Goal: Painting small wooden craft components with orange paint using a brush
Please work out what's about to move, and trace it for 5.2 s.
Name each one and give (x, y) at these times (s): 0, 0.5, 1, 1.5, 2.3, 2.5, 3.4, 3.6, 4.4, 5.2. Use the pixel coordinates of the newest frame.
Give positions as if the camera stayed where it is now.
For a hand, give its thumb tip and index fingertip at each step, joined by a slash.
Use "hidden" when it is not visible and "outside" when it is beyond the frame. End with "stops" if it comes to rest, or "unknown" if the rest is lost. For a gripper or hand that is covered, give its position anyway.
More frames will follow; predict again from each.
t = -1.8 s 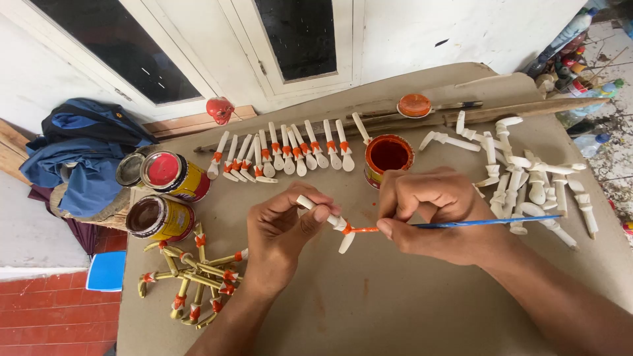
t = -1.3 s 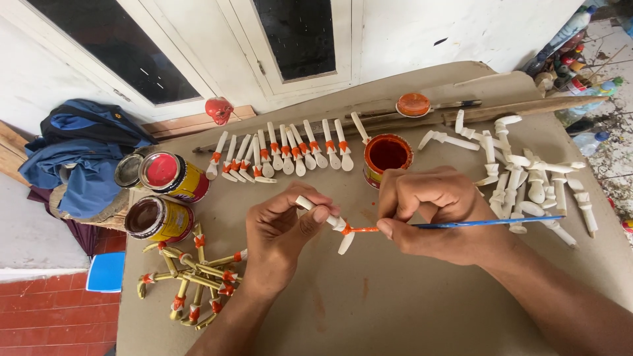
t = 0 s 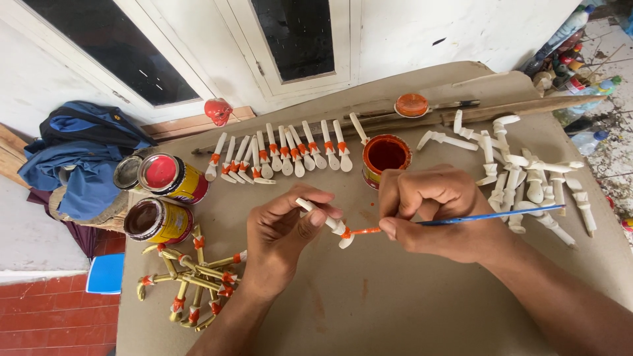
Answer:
thin blue-handled paintbrush: (458, 220) (457, 228) (458, 226) (457, 227) (445, 244) (439, 246) (440, 242) (437, 247) (436, 252) (442, 239)
left hand: (327, 212)/(334, 202) (327, 213)/(334, 203) (327, 213)/(333, 204) (328, 214)/(334, 204) (341, 217)/(315, 220) (340, 218)/(311, 220) (339, 215)/(304, 221) (340, 214)/(307, 221) (338, 214)/(305, 221) (344, 214)/(318, 219)
right hand: (381, 226)/(404, 233) (378, 231)/(404, 239) (378, 231)/(403, 236) (380, 230)/(401, 237) (366, 240)/(394, 250) (364, 244)/(386, 255) (363, 239)/(386, 250) (361, 243)/(385, 254) (360, 242)/(381, 256) (367, 239)/(389, 248)

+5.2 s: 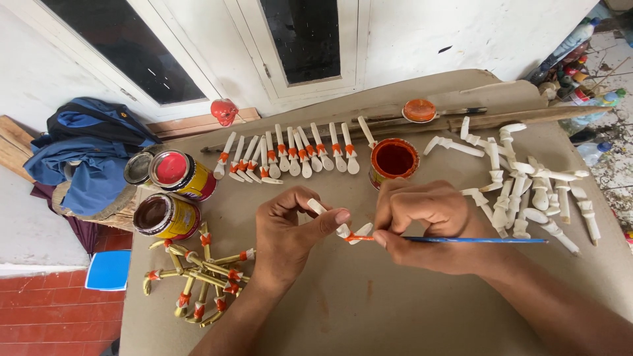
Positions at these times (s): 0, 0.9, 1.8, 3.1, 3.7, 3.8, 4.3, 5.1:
small white wooden puppet limb with orange band: (337, 225) (336, 202) (330, 201) (332, 202) (332, 201) (331, 202) (331, 217) (331, 218)
thin blue-handled paintbrush: (451, 239) (503, 148) (443, 136) (427, 151) (470, 115) (473, 114) (472, 161) (456, 241)
left hand: (352, 214)/(327, 219) (332, 200)/(335, 181) (328, 198)/(326, 194) (329, 198)/(324, 191) (327, 198)/(323, 190) (327, 198)/(323, 190) (330, 207)/(324, 196) (334, 206)/(322, 206)
right hand: (376, 238)/(398, 247) (447, 149)/(452, 126) (414, 156)/(415, 147) (403, 159)/(405, 153) (444, 125)/(452, 118) (449, 125)/(456, 118) (456, 169)/(437, 162) (384, 247)/(400, 238)

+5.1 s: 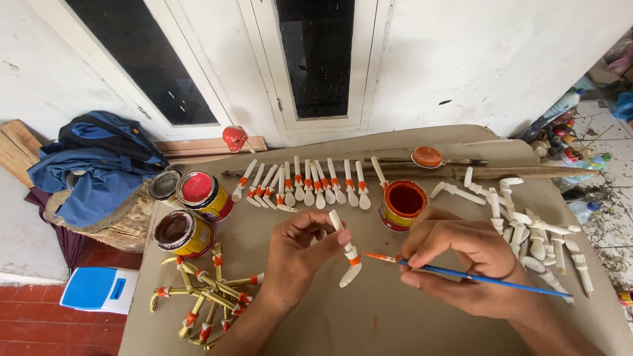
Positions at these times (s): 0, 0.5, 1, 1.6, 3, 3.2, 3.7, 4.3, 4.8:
thin blue-handled paintbrush: (467, 276) (458, 291) stops
right hand: (400, 277)/(416, 269) (390, 273)/(418, 278) stops

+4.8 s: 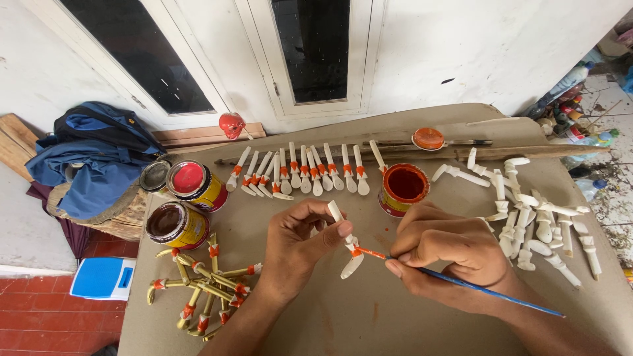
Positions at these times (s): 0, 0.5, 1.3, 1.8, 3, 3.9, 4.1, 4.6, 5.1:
right hand: (386, 263)/(418, 268) (385, 267)/(418, 269) (387, 265)/(420, 268) (388, 263)/(420, 268) (387, 259)/(426, 271) stops

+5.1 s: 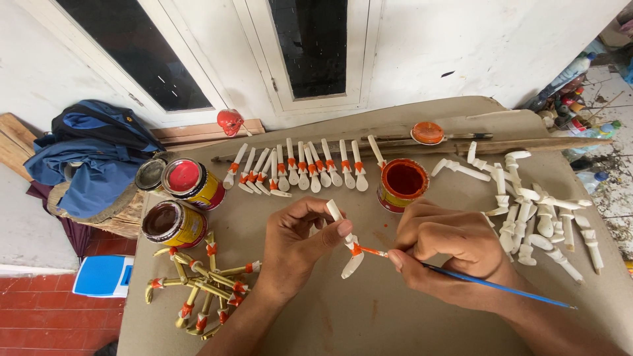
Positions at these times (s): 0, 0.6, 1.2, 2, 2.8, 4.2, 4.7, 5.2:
thin blue-handled paintbrush: (467, 278) (468, 278) (470, 278) (470, 279) (476, 275) (478, 283) stops

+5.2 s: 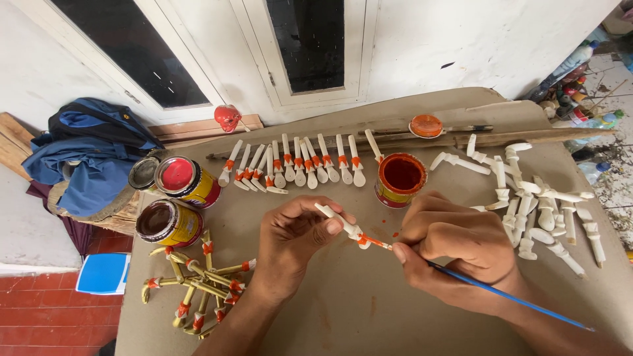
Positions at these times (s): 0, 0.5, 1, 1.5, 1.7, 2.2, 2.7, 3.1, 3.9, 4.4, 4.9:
small white wooden puppet limb with orange band: (346, 225) (347, 227) (347, 226) (346, 226) (347, 225) (335, 208) (334, 210) stops
thin blue-handled paintbrush: (478, 284) (479, 283) (475, 285) (479, 285) (484, 284) (508, 170) (497, 166) (478, 154) (471, 159) (475, 156) (492, 151)
left hand: (340, 224)/(337, 215) (343, 226)/(338, 217) (343, 226)/(339, 217) (342, 225)/(338, 218) (344, 225)/(338, 216) (328, 207)/(328, 203) (329, 209)/(326, 208) (331, 210)/(328, 207) stops
right hand: (390, 247)/(436, 263) (394, 242)/(440, 259) (389, 245)/(437, 261) (393, 245)/(440, 261) (394, 243)/(433, 259) (453, 162)/(449, 154) (462, 176)/(460, 157) (459, 161)/(453, 155) (450, 163)/(445, 162) (451, 159)/(443, 162) (477, 156)/(471, 157)

